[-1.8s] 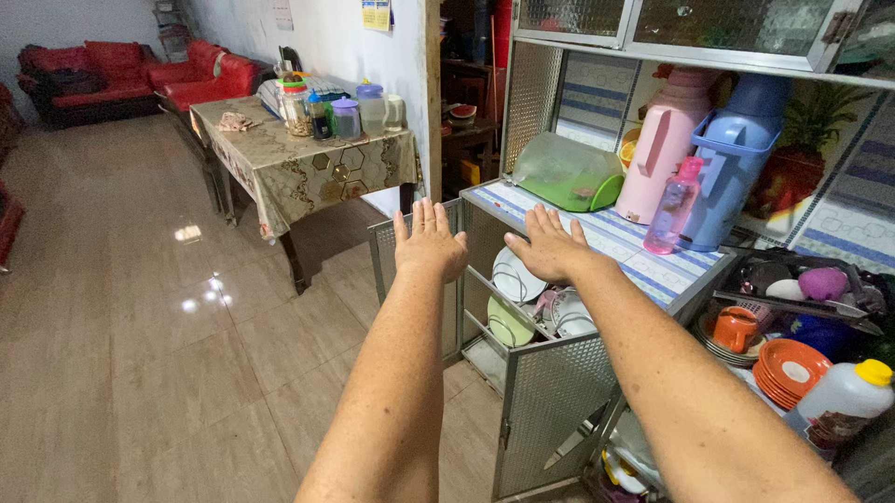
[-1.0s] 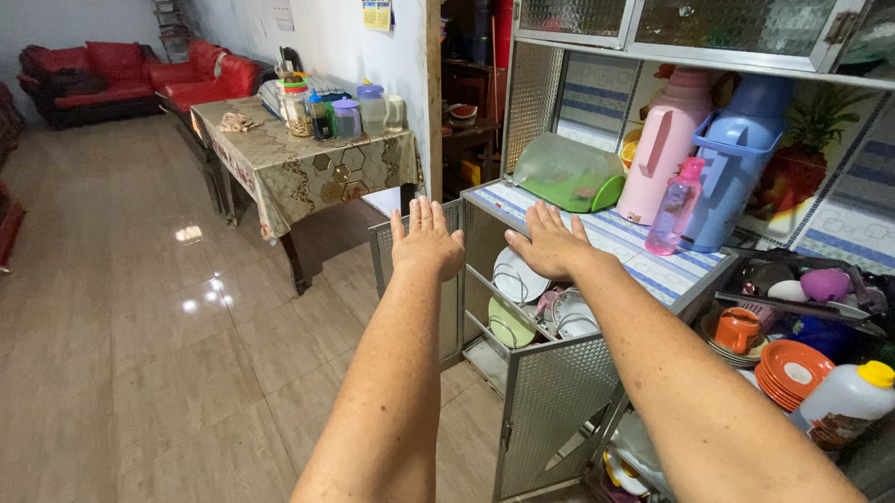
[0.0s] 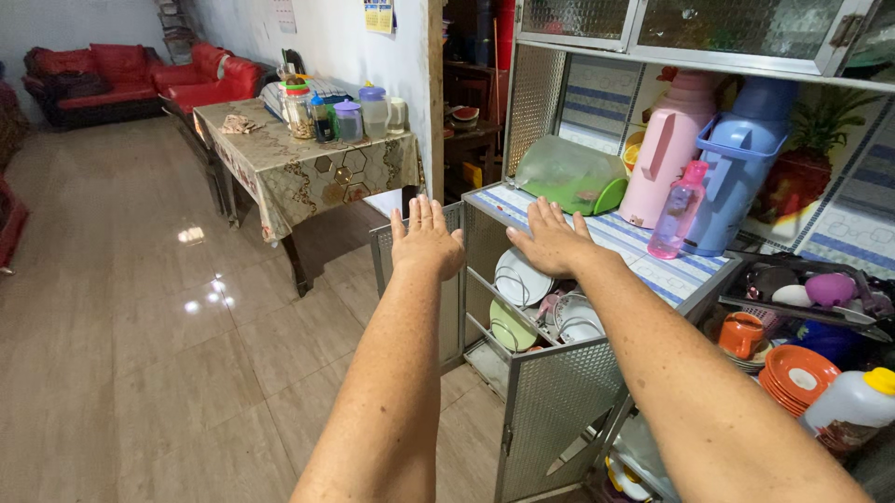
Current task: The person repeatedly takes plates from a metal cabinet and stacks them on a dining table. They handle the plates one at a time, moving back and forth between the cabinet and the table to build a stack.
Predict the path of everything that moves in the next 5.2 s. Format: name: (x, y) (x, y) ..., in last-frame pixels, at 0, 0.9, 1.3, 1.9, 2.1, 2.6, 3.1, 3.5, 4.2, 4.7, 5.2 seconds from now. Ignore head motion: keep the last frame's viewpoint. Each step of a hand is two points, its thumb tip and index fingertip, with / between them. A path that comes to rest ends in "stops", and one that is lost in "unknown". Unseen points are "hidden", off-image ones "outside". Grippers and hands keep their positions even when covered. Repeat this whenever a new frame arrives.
white plate with floral rim: (580, 326) (580, 326) (580, 326) (580, 326) (580, 326) (580, 326) (575, 329) (578, 335) (538, 305) (459, 195) (317, 147)
metal cabinet door with textured glass: (561, 421) (561, 421) (561, 421) (561, 421) (561, 421) (615, 412) (621, 339) stops
left hand: (453, 230)/(434, 200) (461, 234)/(443, 200) (465, 240)/(449, 212) (511, 337)/(514, 334) (531, 364)/(524, 354) (524, 331)/(523, 326) (555, 326)/(556, 312) (558, 329)/(560, 307) (528, 297)/(537, 286) (423, 188)/(436, 193) (281, 136)/(292, 146)
right hand: (513, 232)/(533, 203) (507, 234)/(527, 206) (501, 252)/(518, 236) (533, 360)/(555, 375) (540, 372)/(556, 385) (561, 346)/(575, 341) (590, 335)/(600, 322) (594, 326)/(597, 327) (555, 294)/(558, 284) (436, 211)/(437, 176) (350, 166)/(365, 134)

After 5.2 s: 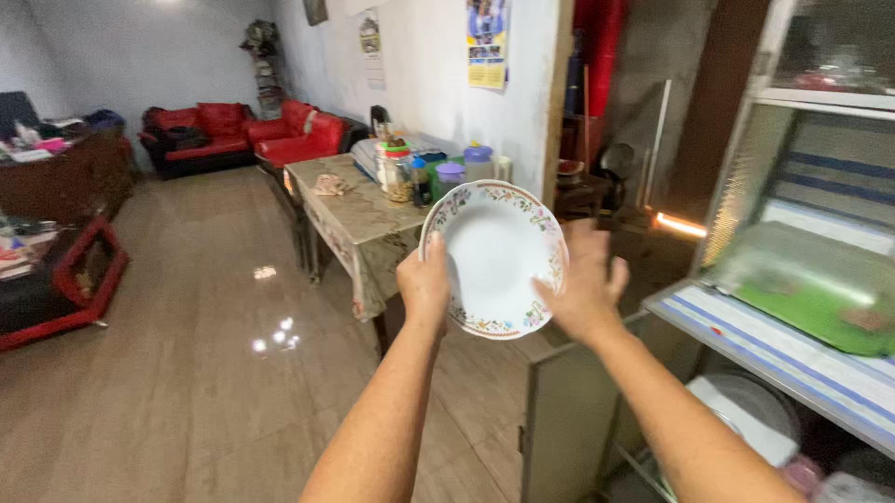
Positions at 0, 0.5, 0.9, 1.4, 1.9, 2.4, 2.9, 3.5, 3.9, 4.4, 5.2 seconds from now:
white plate with floral rim: (494, 260) (417, 195) (380, 141) (316, 142) (323, 122) (351, 127) (374, 167) (378, 237) (380, 243) (389, 225) (389, 225)
left hand: (437, 240)/(444, 250) (416, 210)/(391, 184) (334, 172)/(326, 149) (283, 131)/(299, 127) (294, 104)/(309, 105) (334, 106)/(346, 121) (376, 158)/(383, 155) (399, 228)/(405, 230) (403, 241)/(410, 242) (357, 181)/(379, 182) (314, 126)/(319, 139)
right hand: (530, 282)/(553, 235) (466, 181)/(450, 183) (416, 148)/(409, 145) (323, 144)/(347, 119) (288, 151)/(297, 130) (355, 133)/(363, 133) (383, 176)/(388, 180) (377, 254)/(381, 260) (374, 259)/(382, 262) (378, 206)/(392, 213) (285, 193)/(305, 172)

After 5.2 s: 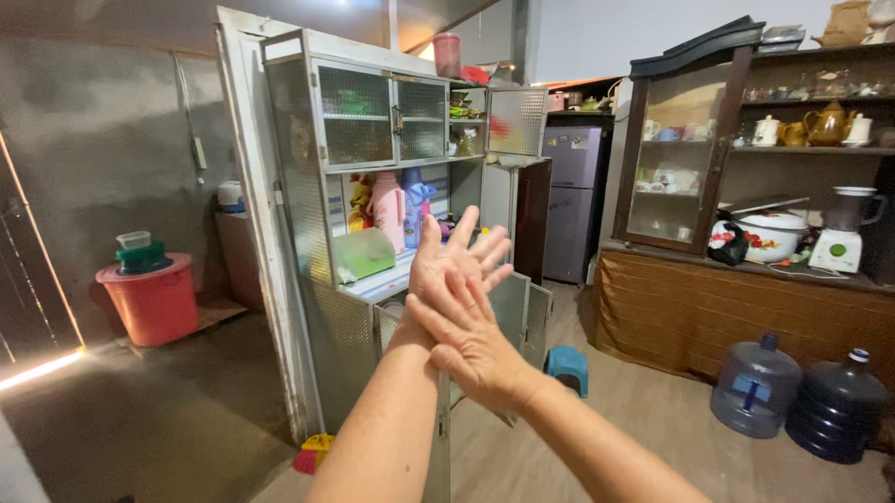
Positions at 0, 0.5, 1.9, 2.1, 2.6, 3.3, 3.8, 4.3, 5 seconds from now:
white plate with floral rim: hidden (432, 289) (432, 289) (432, 289) (432, 289) (430, 294) (419, 306) (432, 281) (476, 223)
left hand: (423, 218)/(472, 210) (605, 222)/(607, 201) (428, 225)/(414, 225) (437, 217)/(418, 224) (409, 254)/(399, 261) (403, 296)/(398, 304) (407, 300)/(405, 307) (423, 289)/(409, 296) (451, 234)/(443, 241)
right hand: (435, 348)/(414, 300) (569, 194)/(537, 183) (447, 213)/(429, 231) (438, 212)/(421, 233) (433, 258)/(417, 253) (407, 288)/(398, 287) (416, 305)/(412, 309) (422, 286)/(415, 284) (448, 230)/(444, 203)

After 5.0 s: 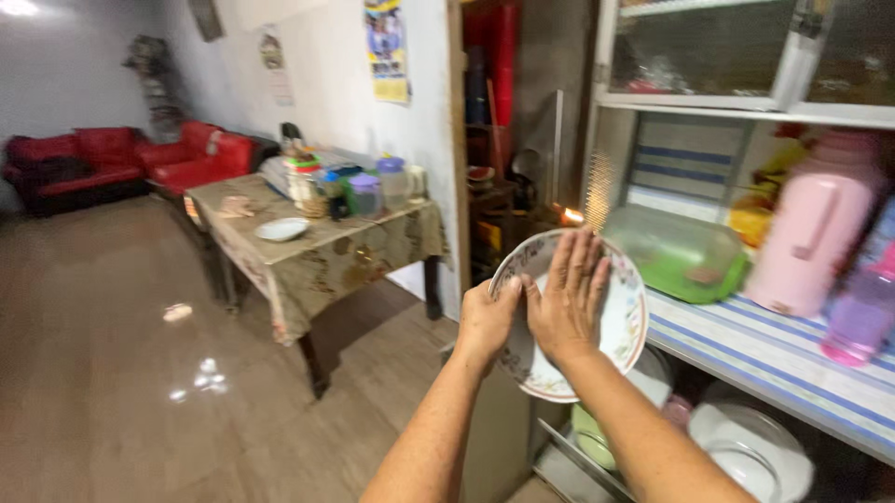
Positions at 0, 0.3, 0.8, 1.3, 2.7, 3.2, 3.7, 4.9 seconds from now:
white plate with floral rim: (568, 314) (422, 238) (321, 211) (220, 168) (262, 190) (286, 219) (280, 226) (234, 193)
left hand: (514, 284)/(520, 290) (370, 218)/(384, 232) (264, 201)/(280, 217) (149, 162)/(173, 175) (261, 201)/(275, 194) (294, 232)/(307, 228) (295, 238)/(306, 238) (277, 214)/(285, 217)
right hand: (524, 276)/(573, 231) (381, 289)/(384, 241) (365, 198)/(379, 171) (269, 156)/(279, 166) (300, 206)/(300, 208) (312, 243)/(314, 245) (308, 257)/(308, 259) (262, 222)/(269, 232)

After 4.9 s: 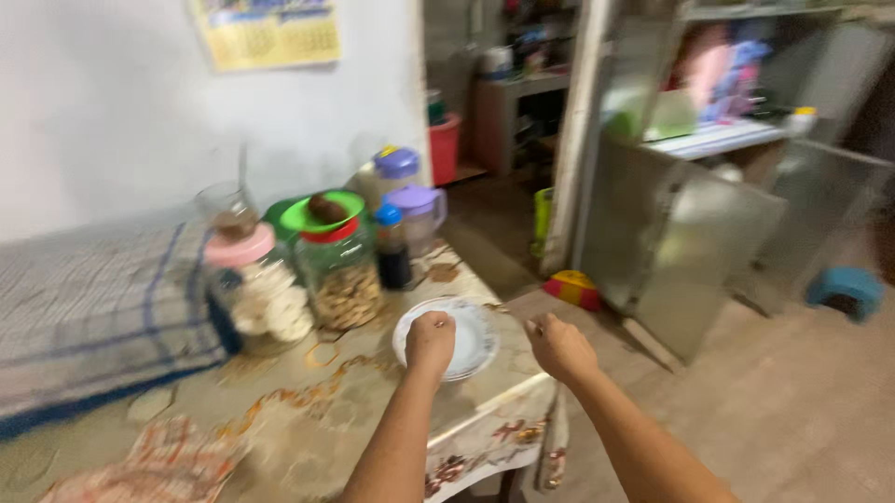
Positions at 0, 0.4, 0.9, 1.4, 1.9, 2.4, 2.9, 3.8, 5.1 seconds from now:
left hand: (451, 321)/(446, 321) (805, 254)/(795, 228) outside outside outside (824, 127)/(824, 135) (735, 153)/(737, 157) (667, 201)/(659, 200) (667, 200)/(659, 199)
right hand: (527, 322)/(539, 325) (767, 249)/(709, 248) outside outside outside (882, 111)/(850, 125) (761, 141)/(741, 155) (699, 180)/(694, 183) (692, 184)/(692, 182)

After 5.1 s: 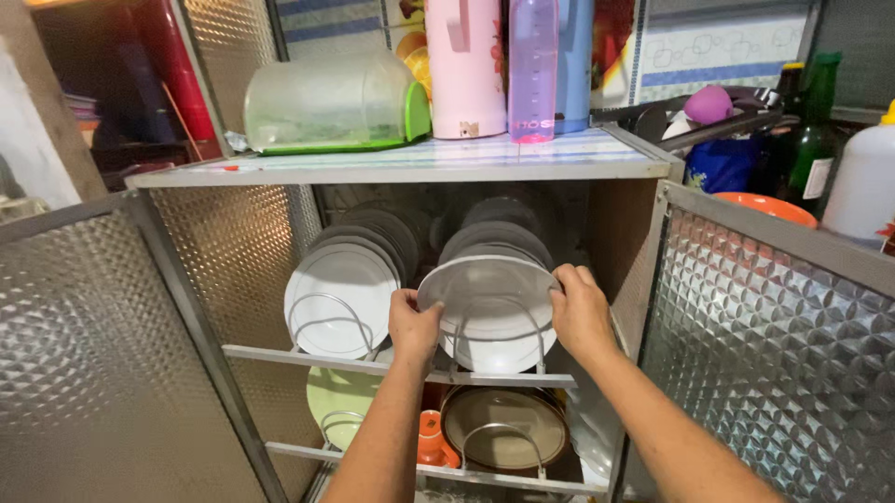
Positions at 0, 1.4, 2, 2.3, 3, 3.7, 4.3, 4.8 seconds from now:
plain white plate with thin rim line: (492, 313) outside hidden hidden outside outside outside outside
left hand: (441, 307)/(422, 297) outside unknown
right hand: (554, 290)/(555, 281) outside outside outside outside outside outside outside

